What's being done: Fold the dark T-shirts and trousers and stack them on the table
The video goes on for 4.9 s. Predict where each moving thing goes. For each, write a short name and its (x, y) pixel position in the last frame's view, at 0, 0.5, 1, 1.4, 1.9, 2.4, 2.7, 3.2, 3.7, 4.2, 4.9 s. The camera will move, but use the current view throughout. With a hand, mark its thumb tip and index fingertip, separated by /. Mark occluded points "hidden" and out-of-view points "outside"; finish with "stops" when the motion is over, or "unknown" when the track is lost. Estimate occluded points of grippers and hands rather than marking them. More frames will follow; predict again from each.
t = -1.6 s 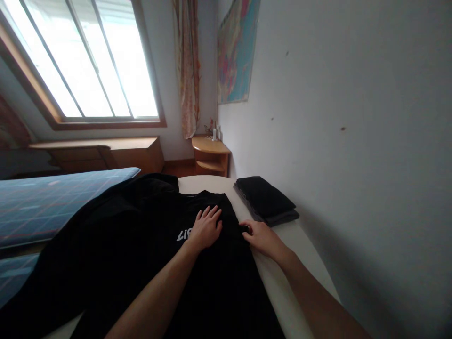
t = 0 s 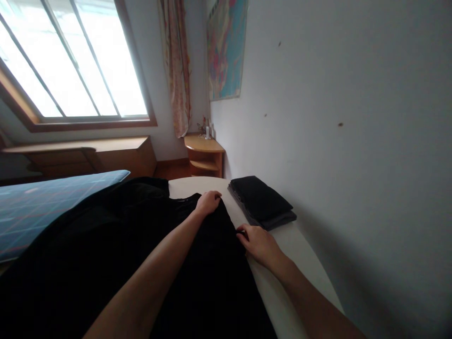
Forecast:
left hand: (219, 197)/(221, 196) (220, 201)/(222, 198) (221, 210)/(227, 205) (217, 208)/(217, 203) (211, 216)/(210, 208) (207, 215)/(209, 210) (208, 219)/(211, 209) (208, 211)/(209, 208) (205, 219)/(209, 214) (211, 225)/(213, 213) (205, 231)/(204, 216)
right hand: (239, 235)/(237, 234) (237, 235)/(238, 226) (239, 231)/(239, 232) (238, 237)/(239, 230) (230, 236)/(231, 238) (227, 242)/(227, 242) (229, 238)/(230, 243) (229, 236)/(225, 232) (218, 238)/(219, 227) (232, 231)/(230, 231) (239, 235)/(231, 229)

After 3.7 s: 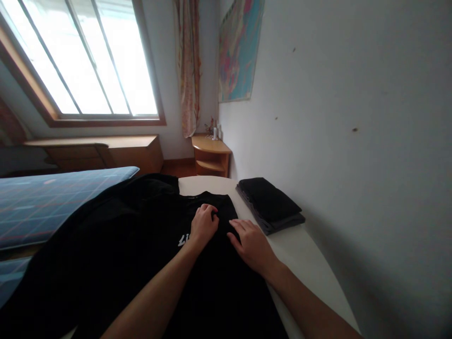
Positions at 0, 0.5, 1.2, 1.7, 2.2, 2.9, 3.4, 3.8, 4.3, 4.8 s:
black T-shirt with yellow and white print: (191, 266) (190, 266) (190, 267) (190, 267) (190, 267) (190, 267) (186, 267) (183, 267) (180, 267) (178, 269)
left hand: (214, 217)/(218, 212) (220, 222)/(222, 211) (214, 227)/(213, 213) (216, 228)/(210, 210) (229, 233)/(230, 217) (229, 226)/(233, 215) (226, 216)/(228, 209) (218, 219)/(221, 206) (214, 219)/(215, 202) (216, 218)/(217, 202)
right hand: (229, 235)/(228, 225) (242, 229)/(239, 229) (248, 233)/(239, 227) (233, 241)/(229, 230) (243, 234)/(240, 233) (247, 231)/(249, 231) (232, 243)/(228, 237) (225, 247)/(218, 241) (217, 261)/(214, 248) (226, 251)/(224, 250)

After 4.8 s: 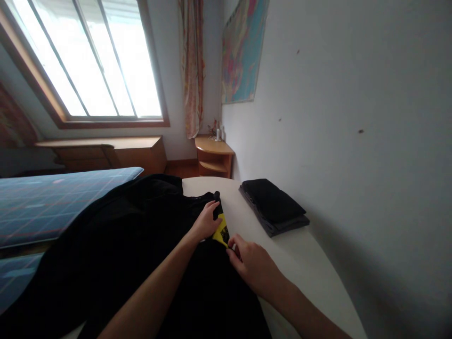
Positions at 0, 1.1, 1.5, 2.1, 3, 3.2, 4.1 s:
black T-shirt with yellow and white print: (182, 268) (178, 268) (179, 268) (181, 263) (199, 254) (200, 258) (201, 294)
left hand: (219, 219)/(220, 202) (213, 216)/(210, 205) (214, 208)/(210, 200) (217, 201)/(219, 205) (228, 194)/(229, 193) (229, 201)/(226, 197) (222, 268)/(229, 245)
right hand: (230, 251)/(227, 251) (209, 293)/(199, 279) (216, 275)/(211, 272) (226, 275)/(231, 279) (251, 255)/(254, 259) (248, 259)/(254, 260) outside

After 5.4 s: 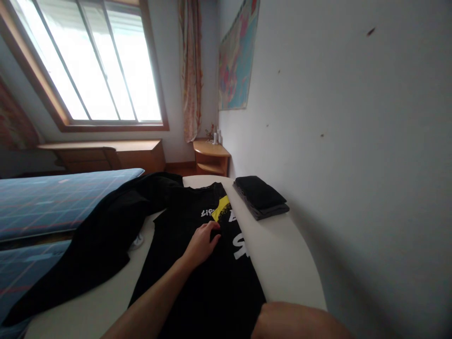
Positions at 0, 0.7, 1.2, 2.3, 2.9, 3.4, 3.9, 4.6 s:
left hand: (218, 235)/(221, 228) (213, 228)/(216, 217) (213, 219)/(212, 208) (219, 222)/(218, 214) (218, 218)/(219, 220) (216, 219)/(217, 221) (215, 222)/(215, 224) (213, 222)/(213, 215)
right hand: outside (230, 225)/(231, 227) (230, 228)/(229, 228) (225, 223)/(224, 225) (223, 217)/(221, 220) (227, 222)/(224, 221) (235, 223)/(236, 226) (220, 234)/(220, 219)

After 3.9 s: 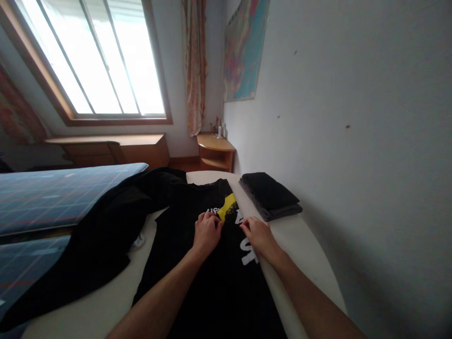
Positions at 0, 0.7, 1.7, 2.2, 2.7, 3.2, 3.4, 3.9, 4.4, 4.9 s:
black T-shirt with yellow and white print: (205, 253) (205, 253) (204, 252) (205, 247) (205, 244) (204, 242) (204, 242) (209, 234) (210, 234) (211, 244)
left hand: (220, 222)/(220, 224) (218, 223)/(218, 215) (215, 202)/(215, 200) (195, 186)/(194, 184) (194, 182)/(196, 183) (191, 186)/(192, 186) (192, 187)/(193, 186) (200, 184)/(199, 177) (211, 195)/(208, 185) (220, 245)/(217, 225)
right hand: (242, 225)/(243, 227) (225, 237)/(225, 220) (229, 230)/(225, 228) (238, 221)/(235, 214) (222, 195)/(225, 188) (223, 182)/(220, 183) (226, 184)/(222, 182) (231, 177)/(229, 174) (219, 186)/(221, 182) (220, 218)/(218, 206)

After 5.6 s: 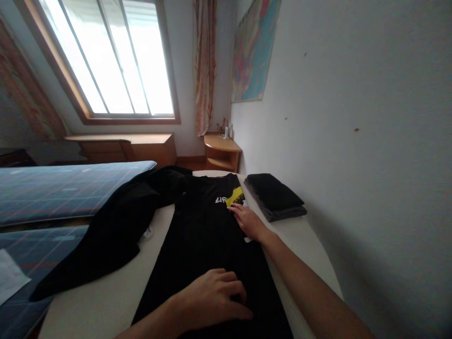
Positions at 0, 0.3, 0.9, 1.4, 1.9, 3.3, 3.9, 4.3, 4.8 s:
black T-shirt with yellow and white print: (213, 245) (211, 241) (211, 241) (211, 241) (210, 243) (224, 251) (223, 248) (223, 248) (221, 245)
left hand: (243, 316)/(252, 314) (245, 320)/(250, 318) (245, 323)/(247, 319) (248, 331)/(251, 327) (250, 334)/(274, 335) (259, 288)/(260, 273) (183, 214)/(184, 213) (170, 215)/(173, 204) (169, 200)/(171, 199)
right hand: (235, 214)/(227, 208) (231, 203)/(220, 199) (228, 200)/(223, 200) (225, 203)/(224, 195) (221, 208)/(225, 198) (233, 227)/(234, 210) (233, 226)/(234, 211) (217, 219)/(221, 208) (193, 206)/(194, 198)

